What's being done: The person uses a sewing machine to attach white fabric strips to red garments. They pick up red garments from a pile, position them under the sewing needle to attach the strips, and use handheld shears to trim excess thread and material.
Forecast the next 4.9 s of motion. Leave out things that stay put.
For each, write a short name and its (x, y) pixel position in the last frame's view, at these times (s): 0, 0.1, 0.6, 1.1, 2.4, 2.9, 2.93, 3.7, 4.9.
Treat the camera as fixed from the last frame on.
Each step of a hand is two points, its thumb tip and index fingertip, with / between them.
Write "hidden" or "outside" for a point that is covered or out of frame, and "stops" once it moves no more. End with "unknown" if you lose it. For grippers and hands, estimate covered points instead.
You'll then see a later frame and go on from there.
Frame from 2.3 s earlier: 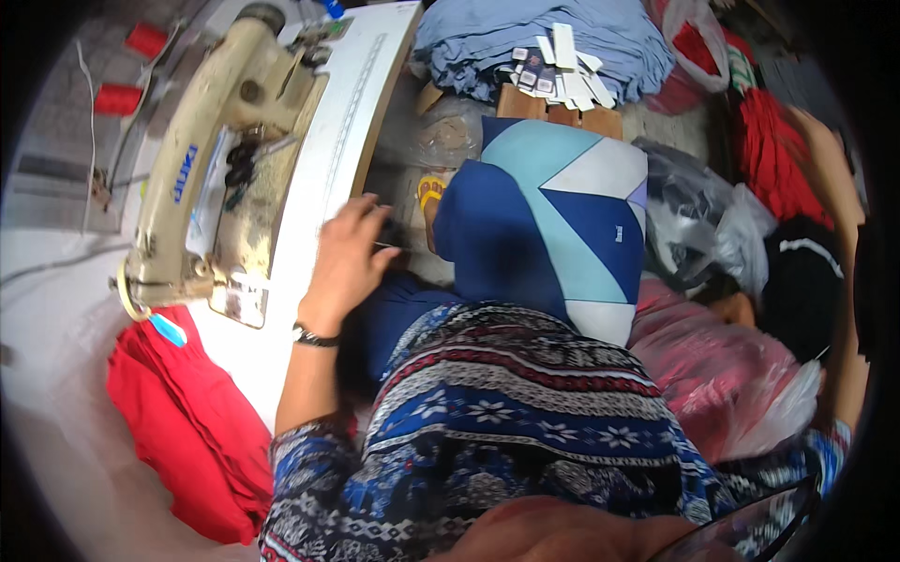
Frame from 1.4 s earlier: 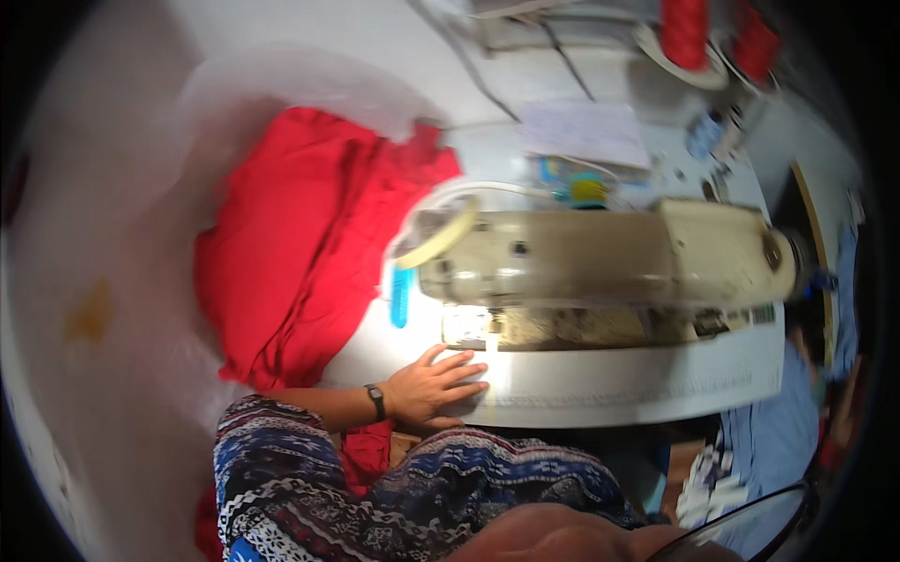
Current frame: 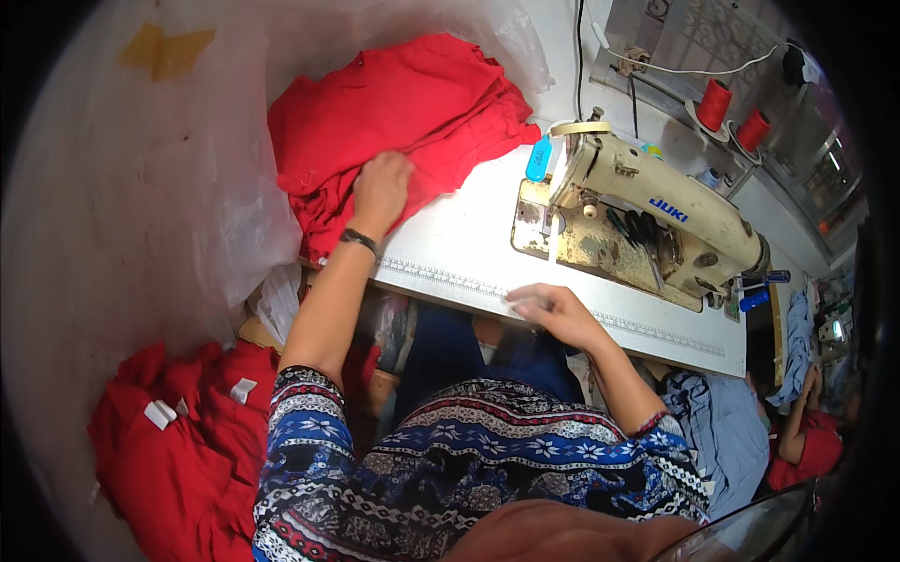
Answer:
red shirt with white strips: (401, 152) (404, 153) (419, 162) (448, 151) (591, 263) (540, 176) (543, 172) (519, 286) (489, 299)
left hand: (405, 168)/(400, 157) (388, 135)/(379, 136) (431, 159)/(419, 159) (445, 94)/(439, 78) (503, 245)/(525, 217) (387, 115)/(392, 84) (383, 112)/(392, 86) (477, 268)/(480, 240) (451, 274)/(447, 263)
right hand: (520, 312)/(513, 300) (496, 275)/(491, 269) (459, 157)/(491, 149) (448, 187)/(442, 189) (738, 202)/(722, 166) (711, 70)/(707, 70) (711, 73)/(707, 73) (608, 276)/(611, 268) (502, 362)/(499, 352)

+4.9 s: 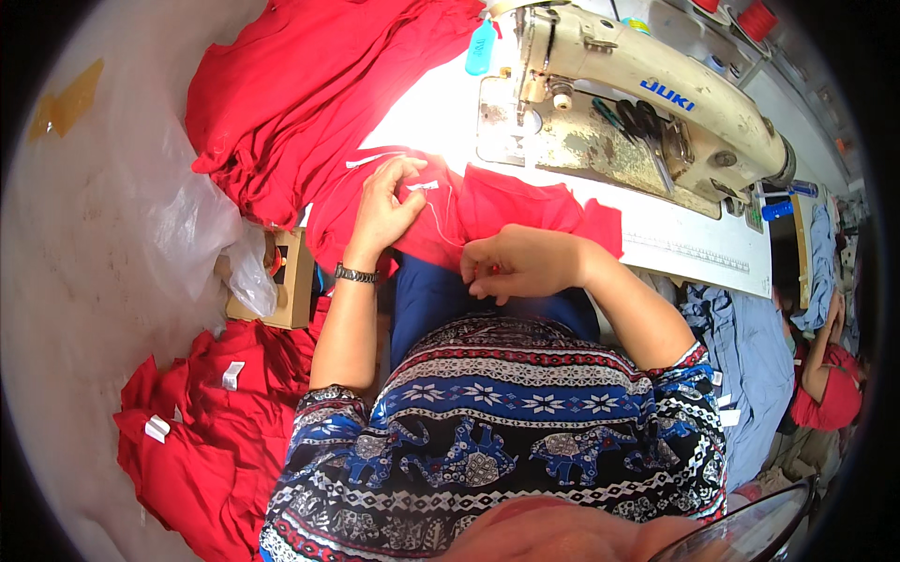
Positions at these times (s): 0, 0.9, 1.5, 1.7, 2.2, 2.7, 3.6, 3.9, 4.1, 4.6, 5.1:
red shirt with white strips: (464, 214) (500, 213) (494, 217) (510, 226) (514, 229) (513, 232) (450, 212) (471, 222) (467, 225) stops
left hand: (419, 193)/(411, 182) (483, 130)/(486, 136) (475, 126)/(476, 125) (479, 163)/(480, 153) (519, 235)/(531, 227) (519, 240)/(526, 224) (393, 119)/(394, 103) (474, 140)/(479, 138) (466, 140)/(475, 143) stops
right hand: (478, 281)/(476, 270) (524, 130)/(511, 129) (506, 145)/(503, 135) (523, 147)/(524, 131) (530, 151)/(540, 149) (533, 152)/(536, 145) (509, 128)/(487, 123) (503, 146)/(486, 139) (495, 160)/(482, 144) (497, 163)/(479, 147) (504, 159)/(481, 147)

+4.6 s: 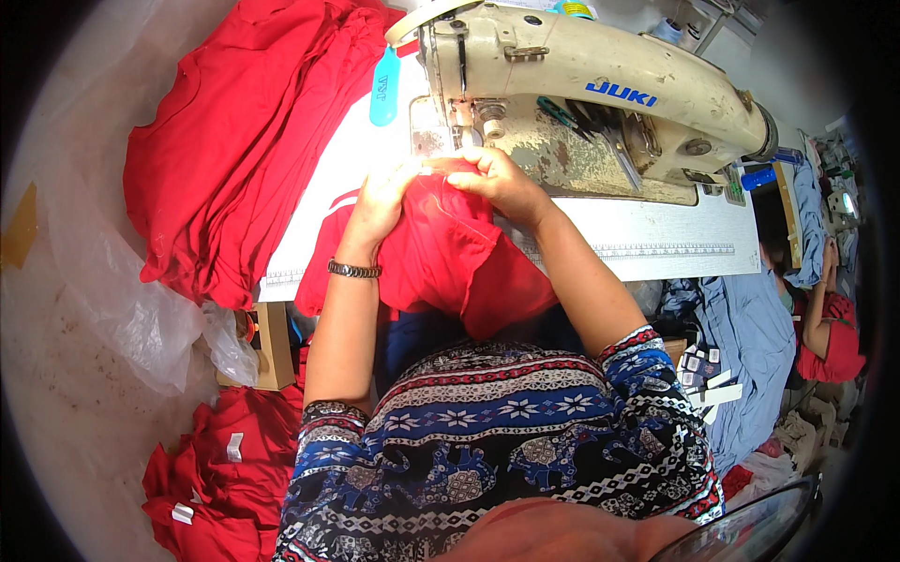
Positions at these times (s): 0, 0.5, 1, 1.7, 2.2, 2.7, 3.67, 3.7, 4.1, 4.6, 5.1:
red shirt with white strips: (433, 250) (432, 252) (432, 251) (461, 264) (452, 261) (454, 261) (453, 262) (453, 262) (457, 257) (459, 254) (436, 259)
left hand: (416, 165)/(432, 164) (415, 164)/(426, 161) (420, 164)/(417, 161) (473, 250)/(485, 225) (430, 216)/(417, 206) (443, 260)/(431, 255) (418, 253)/(414, 240) (423, 262)/(418, 249) (478, 307)/(479, 299) (432, 321)/(427, 304) (401, 185)/(401, 189)
right hand: (449, 183)/(432, 168) (455, 180)/(432, 170) (458, 175)/(451, 167) (466, 167)/(459, 159) (453, 201)/(446, 166) (458, 211)/(441, 167) (463, 209)/(444, 152) (463, 208)/(446, 151) (463, 193)/(453, 139) (462, 182)/(456, 135) (452, 213)/(446, 196)

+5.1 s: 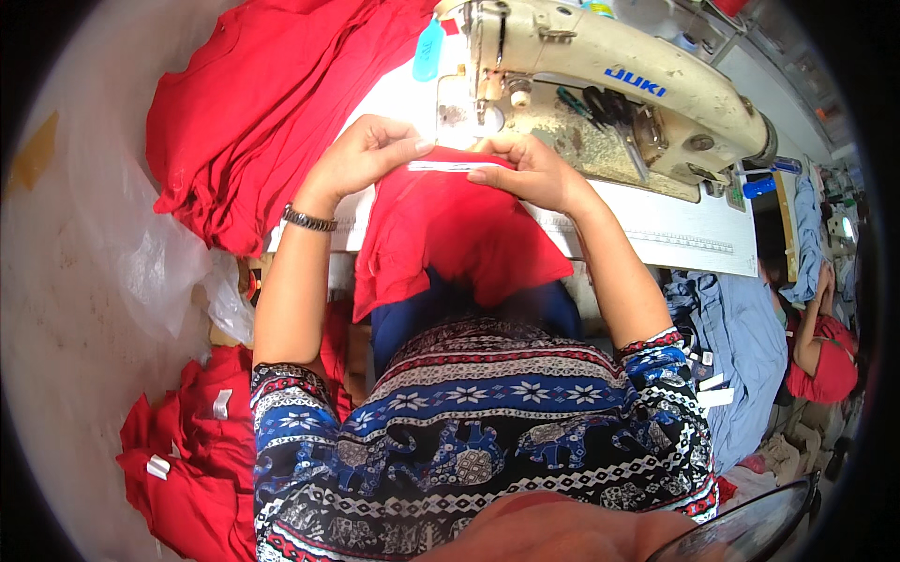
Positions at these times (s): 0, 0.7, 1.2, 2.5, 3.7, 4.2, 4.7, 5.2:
red shirt with white strips: (450, 228) (492, 215) (418, 196) (454, 222) (452, 231) (450, 241) (447, 228) (430, 198)
green-handled thread snips: (575, 105) (575, 105) (575, 105) (575, 105) (575, 105) (575, 105) (560, 105) (551, 105)
left hand: (424, 152)/(423, 158) (420, 147)/(433, 146) (448, 233)/(467, 203) (414, 135)/(413, 136) (420, 150)/(409, 150) (412, 155)/(405, 149) (463, 193)/(474, 145) (571, 141)/(571, 129)
right hand: (471, 184)/(465, 169) (527, 143)/(527, 141) (470, 156)/(443, 155) (498, 126)/(481, 125) (483, 144)/(471, 138) (481, 148)/(462, 140) (462, 135)/(459, 132) (456, 144)/(455, 134)

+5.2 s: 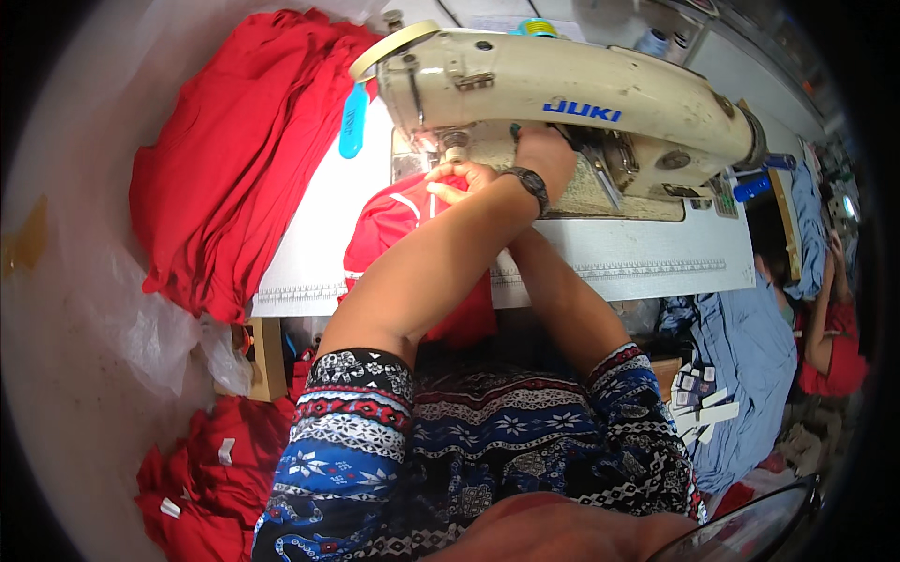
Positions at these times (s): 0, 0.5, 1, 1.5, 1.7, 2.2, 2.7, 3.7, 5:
red shirt with white strips: (408, 246) (408, 260) (411, 275) (406, 283) (407, 285) (406, 289) stops
green-handled thread snips: (523, 133) (523, 286) (428, 249) (365, 226) (376, 230) (378, 230) (377, 231) (379, 232) (381, 238)
left hand: (546, 169)/(546, 156) (530, 292)/(544, 270) (382, 191)/(384, 187) (380, 228)/(377, 214) (388, 232)/(396, 233) (391, 234)/(400, 236) (392, 236)/(401, 239) stops
right hand: (428, 189)/(427, 180) (448, 190)/(420, 188) (415, 201)/(409, 193) (409, 210)/(404, 194) (409, 212)/(403, 192) (409, 218)/(403, 199) (408, 221)/(402, 203) stops

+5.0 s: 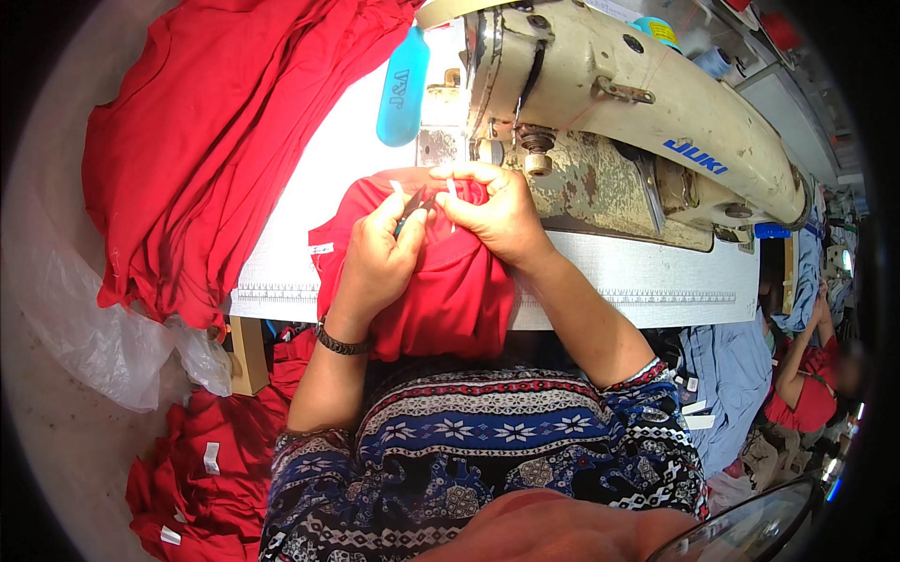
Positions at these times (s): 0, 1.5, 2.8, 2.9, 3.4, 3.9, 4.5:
green-handled thread snips: (411, 211) (407, 212) (408, 212) (409, 212) (384, 204) (393, 213) (379, 210)
left hand: (420, 214)/(428, 212) (420, 214)/(427, 211) (420, 215)/(427, 210) (421, 214)/(428, 209) (409, 205)/(413, 203) (424, 199)/(421, 188) (397, 202)/(392, 201)

